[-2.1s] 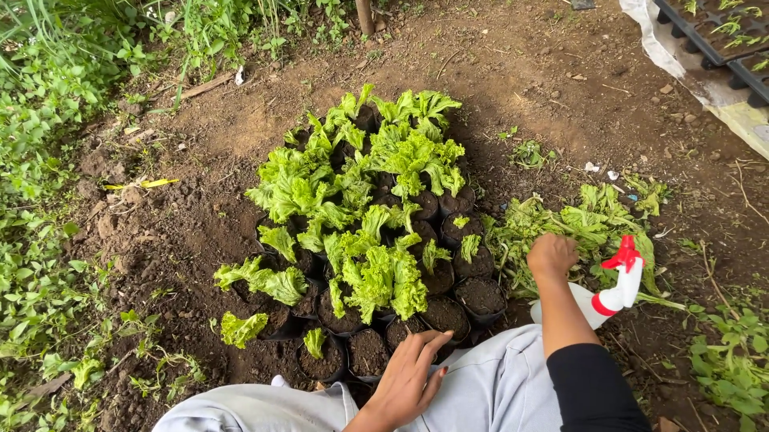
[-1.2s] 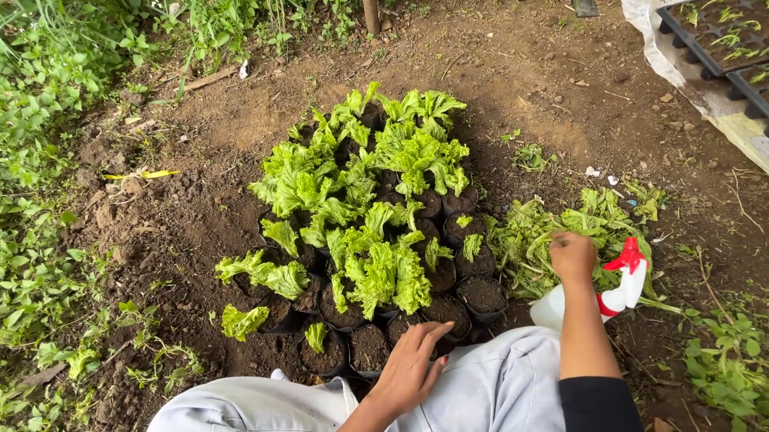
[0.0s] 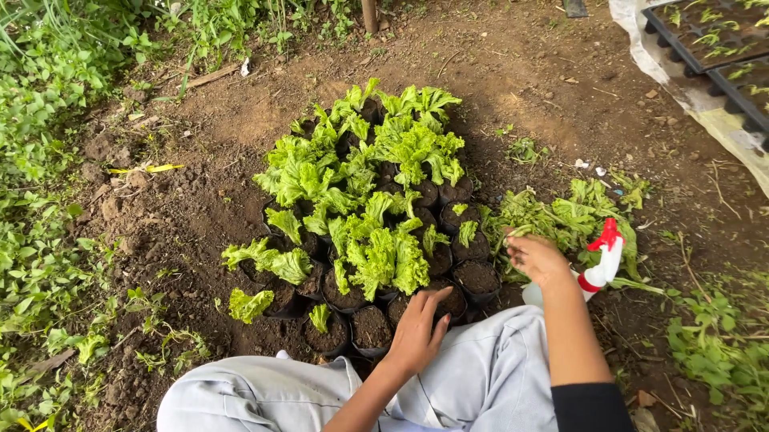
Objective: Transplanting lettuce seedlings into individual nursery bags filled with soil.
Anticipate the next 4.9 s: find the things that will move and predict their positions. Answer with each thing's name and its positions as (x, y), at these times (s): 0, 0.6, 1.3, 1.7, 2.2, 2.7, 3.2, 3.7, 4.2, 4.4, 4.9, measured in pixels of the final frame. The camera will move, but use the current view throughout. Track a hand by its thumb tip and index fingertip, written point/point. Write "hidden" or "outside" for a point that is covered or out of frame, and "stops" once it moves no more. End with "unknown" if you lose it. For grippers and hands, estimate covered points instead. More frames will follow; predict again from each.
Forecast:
small lettuce seedling: (513, 234) (496, 260) (489, 258) (481, 262) (475, 262) stops
left hand: (447, 316)/(449, 289) (477, 277)/(480, 276) (469, 287)/(466, 285) (465, 288)/(462, 286) (466, 277)/(461, 275) (468, 276)/(464, 274) (467, 280)/(462, 276) (468, 282)/(459, 269) (466, 283)/(458, 277) (468, 279)/(460, 267) (465, 302)/(460, 273)
right hand: (508, 242)/(508, 239) (488, 262)/(490, 263) (493, 266)/(496, 278) (481, 275)/(487, 275) (484, 279)/(477, 273) (488, 287)/(485, 284) (488, 287)/(488, 295) (491, 273)/(490, 272) (483, 280)/(484, 284) (482, 275)/(488, 285) (504, 244)/(501, 244)

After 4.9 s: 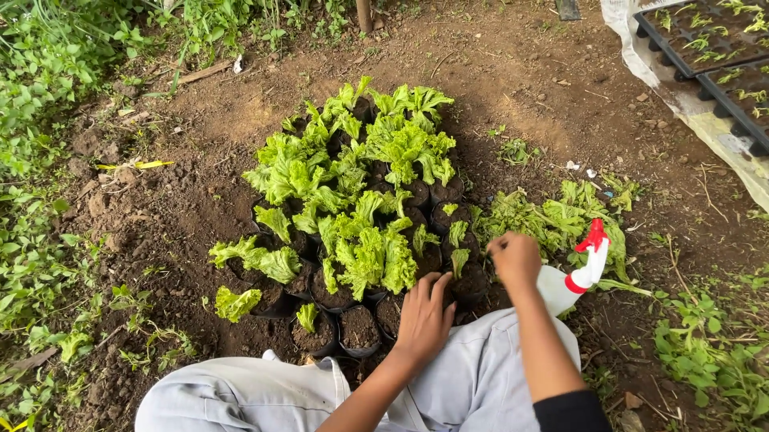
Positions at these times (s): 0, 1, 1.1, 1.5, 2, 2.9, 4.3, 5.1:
leafy lettuce seedling: hidden hidden hidden hidden hidden (531, 200) (488, 261) (443, 268)
left hand: (453, 304)/(449, 274) (441, 325)/(446, 303) (441, 325)/(446, 303) (439, 327)/(446, 306) (446, 323)/(450, 306) (438, 336)/(444, 314) (454, 286)/(459, 277) (430, 323)/(421, 303)
right hand: (494, 246)/(491, 245) (532, 237)/(532, 238) (519, 236)/(529, 242) (530, 222)/(582, 206) (553, 231)/(550, 237) (528, 214)/(540, 212) (460, 268)/(468, 286) (438, 290)/(455, 300)

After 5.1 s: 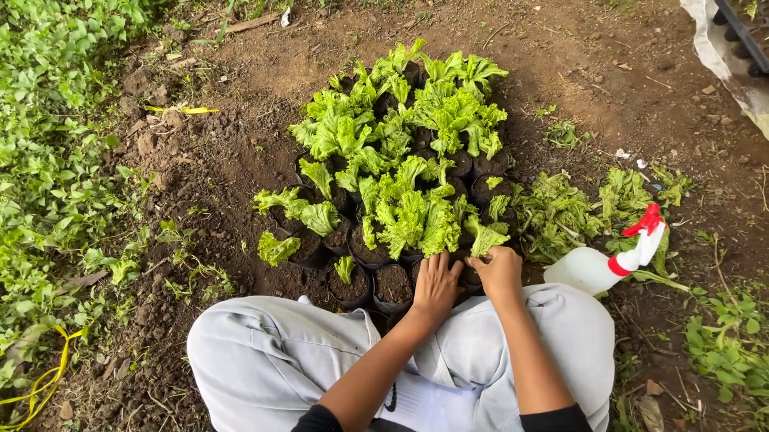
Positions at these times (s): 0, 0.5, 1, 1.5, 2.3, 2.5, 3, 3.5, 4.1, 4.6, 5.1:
leafy lettuce seedling: (485, 236) (471, 245) (463, 246) stops
left hand: (461, 291)/(455, 271) (455, 289)/(450, 270) (454, 289)/(450, 270) (453, 288)/(450, 271) (456, 283)/(448, 263) (457, 283)/(450, 265) (455, 278)/(463, 267) (458, 276)/(468, 265) stops
right hand: (474, 259)/(493, 269) (469, 270)/(476, 273) (469, 271)/(475, 279) (471, 273)/(473, 278) (481, 270)/(473, 263) (475, 272)/(475, 266) (558, 220)/(562, 225) (556, 231)/(573, 233) (586, 210)/(581, 210) (581, 206)/(582, 205) (578, 236)/(587, 237)

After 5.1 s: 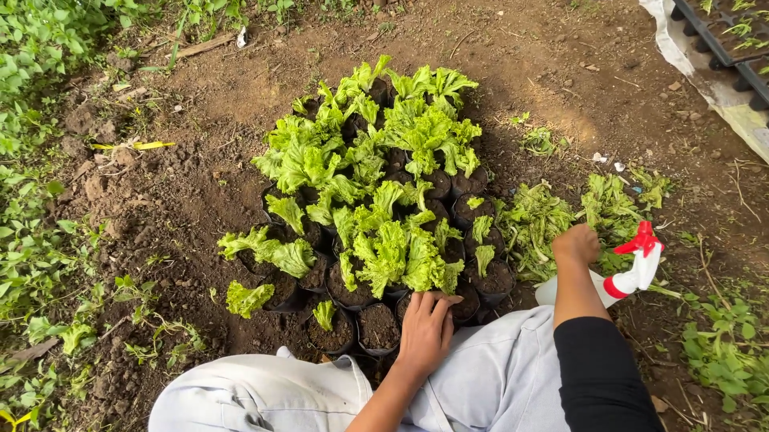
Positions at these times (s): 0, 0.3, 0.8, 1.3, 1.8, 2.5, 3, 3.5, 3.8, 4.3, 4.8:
leafy lettuce seedling: hidden hidden hidden (569, 194) (563, 205) (536, 215) (520, 249) (377, 319) (373, 317) (375, 315) (364, 321)
left hand: (447, 312)/(457, 298) (448, 311)/(458, 298) (449, 308)/(458, 294) (449, 309)/(458, 296) (449, 311)/(458, 297) (373, 311)/(380, 298) (308, 307)/(316, 289) (359, 343)/(364, 331) (364, 349)/(360, 329) (371, 350)/(363, 329) (368, 352)/(357, 328)
right hand: (563, 244)/(573, 245) (570, 236)/(580, 232) (546, 227)/(559, 220) (579, 189)/(583, 190) (586, 191)/(582, 189) (573, 205)/(571, 203) (505, 251)/(506, 238) (382, 320)/(386, 321) (376, 315)/(400, 336) (386, 320)/(407, 334) (381, 333)/(394, 341)

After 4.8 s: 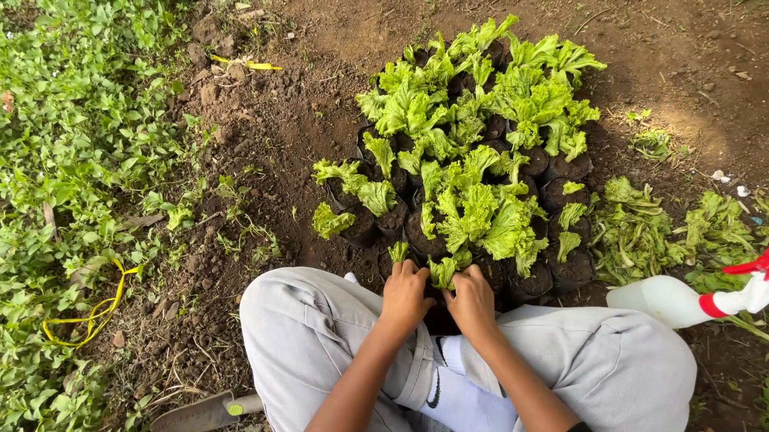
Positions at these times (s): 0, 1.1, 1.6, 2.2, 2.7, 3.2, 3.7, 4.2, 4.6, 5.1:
leafy lettuce seedling: hidden hidden hidden (653, 235) (659, 216) (587, 238) (572, 232) (578, 243) (534, 254) (514, 250)
left hand: (431, 302)/(425, 278) (415, 244)/(417, 246) (415, 243)/(419, 243) (417, 245)/(419, 245) (423, 247)/(425, 249) (472, 288)/(476, 279) (484, 298)/(489, 278) (482, 304)/(481, 273) (481, 304)/(475, 276) (479, 308)/(473, 281)
right hand: (446, 289)/(459, 299) (631, 235)/(638, 249) (637, 239)/(637, 241) (661, 234)/(659, 230) (629, 232)/(639, 224) (574, 266)/(581, 256) (570, 270)/(562, 258) (580, 266)/(568, 257) (509, 275)/(512, 274) (486, 281)/(490, 279)

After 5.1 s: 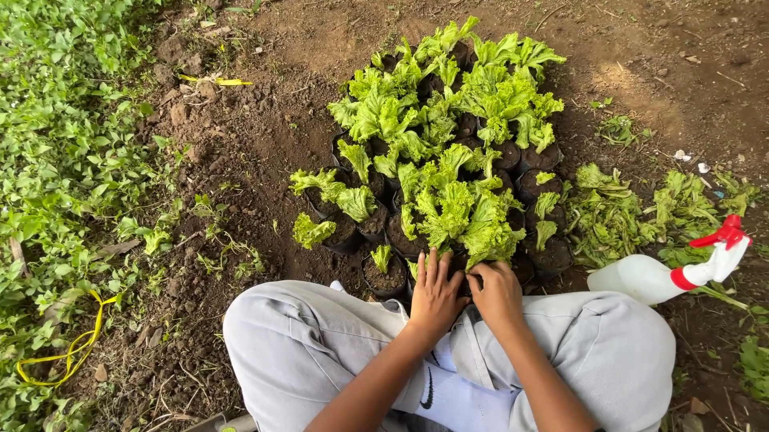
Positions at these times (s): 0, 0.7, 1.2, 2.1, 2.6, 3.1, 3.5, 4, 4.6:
left hand: (466, 303)/(458, 277) (462, 303)/(454, 273) (461, 302)/(451, 269) (457, 288)/(453, 271) (468, 282)/(457, 264) (456, 272)/(442, 233) (398, 229)/(383, 202) (411, 193)/(406, 177) (405, 234)/(413, 218)
right hand: (470, 276)/(474, 274) (474, 291)/(469, 272) (476, 275)/(473, 263) (474, 272)/(475, 267) (476, 270)/(477, 256) (478, 263)/(485, 267) (587, 251)/(603, 235) (743, 319)/(735, 316) (472, 297)/(470, 279)

